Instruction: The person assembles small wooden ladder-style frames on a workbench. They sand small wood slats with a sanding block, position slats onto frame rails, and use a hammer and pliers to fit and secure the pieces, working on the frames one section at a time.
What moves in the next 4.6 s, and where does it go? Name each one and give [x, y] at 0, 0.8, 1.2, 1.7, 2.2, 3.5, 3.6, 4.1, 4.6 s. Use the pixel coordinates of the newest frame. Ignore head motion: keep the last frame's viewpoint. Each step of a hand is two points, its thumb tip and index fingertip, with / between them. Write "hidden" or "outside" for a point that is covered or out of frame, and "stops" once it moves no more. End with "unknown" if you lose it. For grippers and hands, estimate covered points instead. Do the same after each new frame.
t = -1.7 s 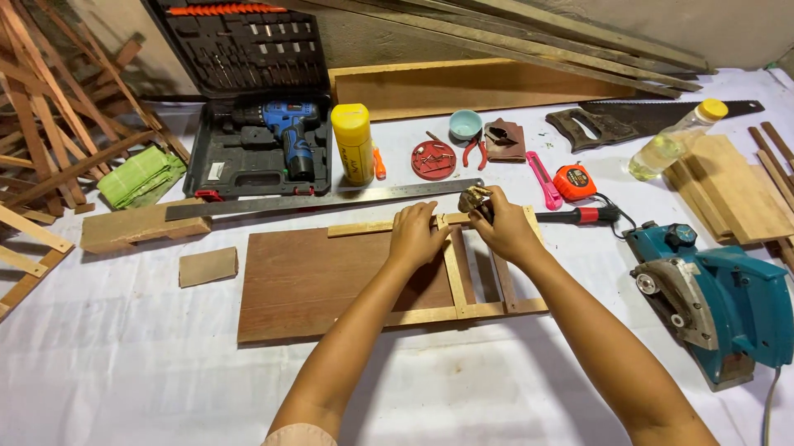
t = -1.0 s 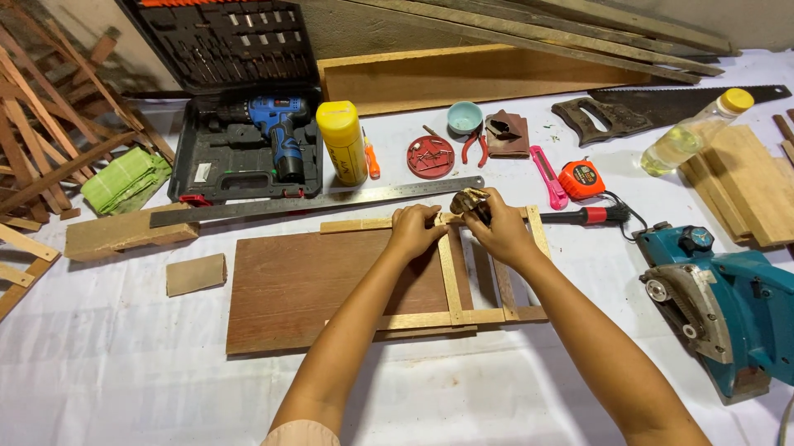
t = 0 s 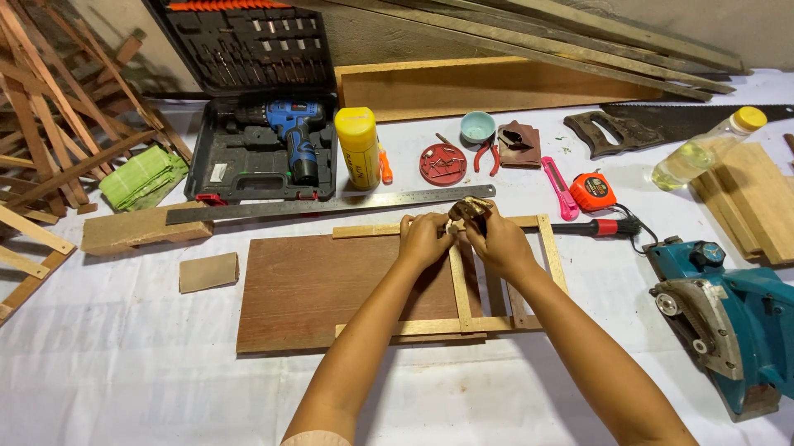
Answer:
left hand: [453, 237]/[449, 222] [455, 237]/[445, 205] [450, 235]/[448, 210] [447, 236]/[444, 207] [455, 234]/[445, 207] [457, 237]/[443, 202] stops
right hand: [467, 226]/[477, 209] [467, 224]/[472, 200] [460, 232]/[469, 206] [462, 234]/[464, 208] [465, 238]/[468, 222] [475, 221]/[481, 195] [467, 229]/[473, 205] [467, 231]/[470, 210] [458, 232]/[461, 223]

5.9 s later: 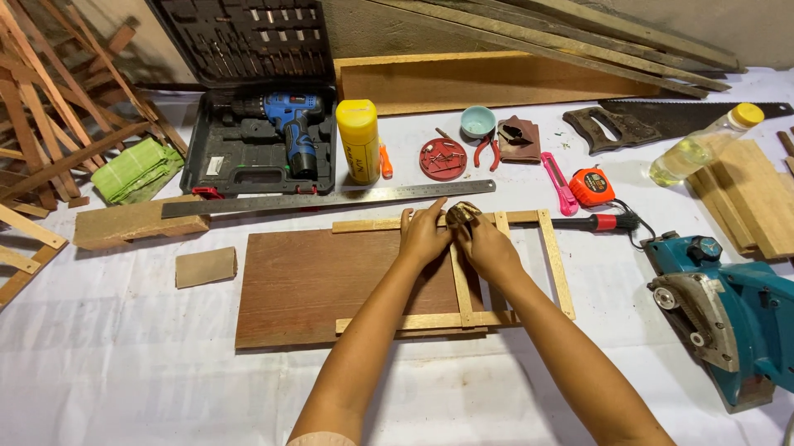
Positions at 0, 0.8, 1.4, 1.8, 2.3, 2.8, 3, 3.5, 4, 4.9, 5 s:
claw hammer with black handle: [463, 219] [424, 220] [248, 280] [168, 314] [153, 325] stops
left hand: [449, 232]/[443, 198] [405, 221]/[410, 202] [227, 293]/[217, 265] [142, 332]/[132, 310] [113, 339]/[88, 332] [176, 281]/[175, 279] [248, 265]/[244, 262] [419, 251]/[416, 247] [479, 197]/[475, 194] [442, 148]/[443, 144] [444, 147]/[445, 144]
right hand: [460, 230]/[466, 212] [422, 241]/[427, 213] [220, 327]/[206, 295] [134, 349]/[117, 331] [119, 354]/[101, 337] [181, 293]/[170, 268] [253, 277]/[245, 252] [431, 268]/[435, 244] [497, 204]/[499, 184] [467, 144]/[468, 139] [466, 146]/[467, 140]

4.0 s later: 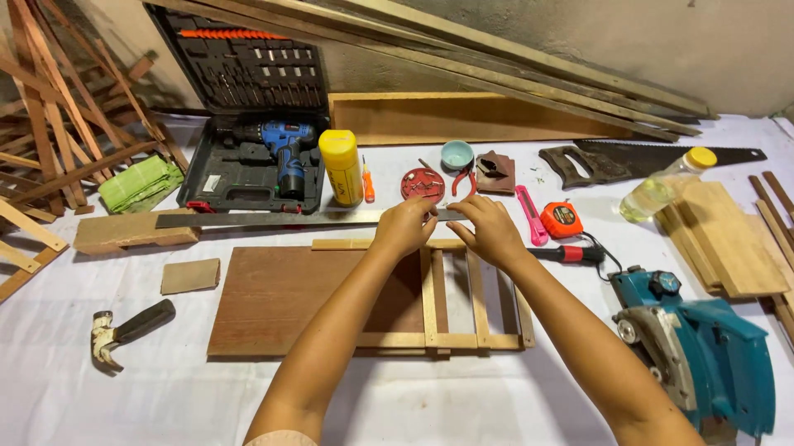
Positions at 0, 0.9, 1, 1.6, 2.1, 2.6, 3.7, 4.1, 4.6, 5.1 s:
small nail: hidden hidden hidden hidden hidden hidden [423, 165] [426, 176] [419, 239] [420, 311]
left hand: [435, 219]/[432, 216] [414, 172]/[416, 169] [416, 172]/[417, 169] [410, 176]/[415, 168] [414, 171]/[416, 165] [409, 173]/[414, 168] [421, 163]/[421, 161] [425, 177]/[425, 172] [419, 242]/[421, 229] [414, 344]/[417, 315]
right hand: [449, 226]/[451, 207] [434, 170]/[435, 165] [434, 171]/[434, 166] [435, 169]/[427, 165] [421, 185]/[417, 179] [423, 183]/[421, 177] [429, 166]/[429, 166] [428, 186]/[429, 178] [424, 249]/[425, 239] [426, 314]/[424, 305]

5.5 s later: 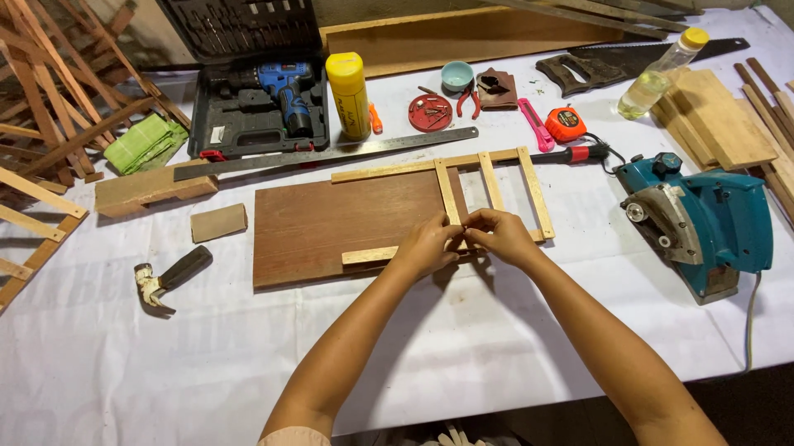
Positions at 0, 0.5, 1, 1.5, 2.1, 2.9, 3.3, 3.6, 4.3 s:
left hand: [455, 261]/[462, 238] [457, 256]/[461, 236] [452, 255]/[456, 242] [454, 253]/[456, 240] [456, 251]/[460, 238] [456, 239]/[458, 233] stops

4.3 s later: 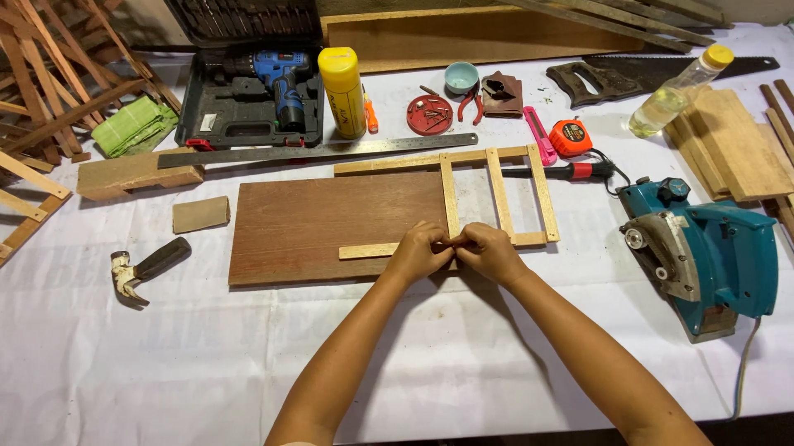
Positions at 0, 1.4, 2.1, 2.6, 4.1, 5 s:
claw hammer with black handle: [146, 269] [146, 269] [146, 269] [112, 277] [404, 218] [477, 227]
partly built wooden ladder frame with three slats: [449, 202] [445, 159] [445, 159] [445, 159] [445, 159] [446, 205]
left hand: [450, 249]/[448, 244] [335, 224]/[328, 217] [82, 282]/[74, 275] [116, 296]/[77, 258] [396, 211]/[401, 192] [441, 256]/[445, 247]
right hand: [458, 247]/[459, 241] [352, 221]/[345, 207] [71, 268]/[55, 256] [91, 288]/[72, 264] [399, 237]/[396, 205] [475, 240]/[475, 229]

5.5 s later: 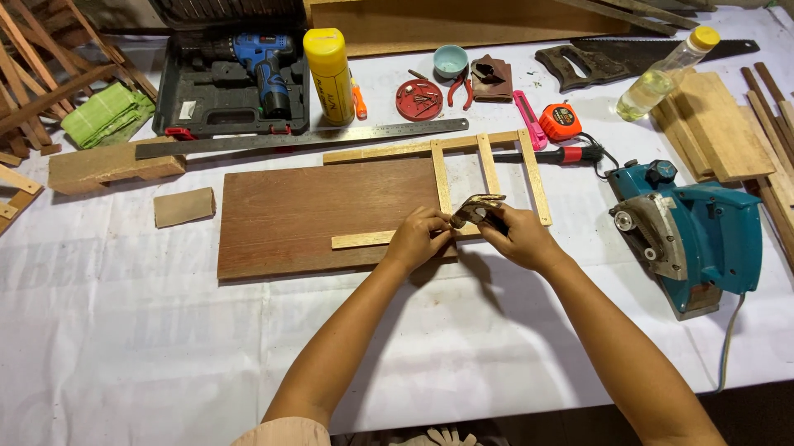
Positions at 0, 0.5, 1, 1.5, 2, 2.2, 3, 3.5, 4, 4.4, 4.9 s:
claw hammer with black handle: [481, 213] [477, 224] [484, 214] [482, 214] [485, 217] [490, 218] [487, 214] [483, 223] [483, 222] [497, 202] [482, 218]
left hand: [453, 233]/[449, 232] [451, 233]/[448, 234] [452, 246]/[451, 194] [451, 240]/[455, 202] stops

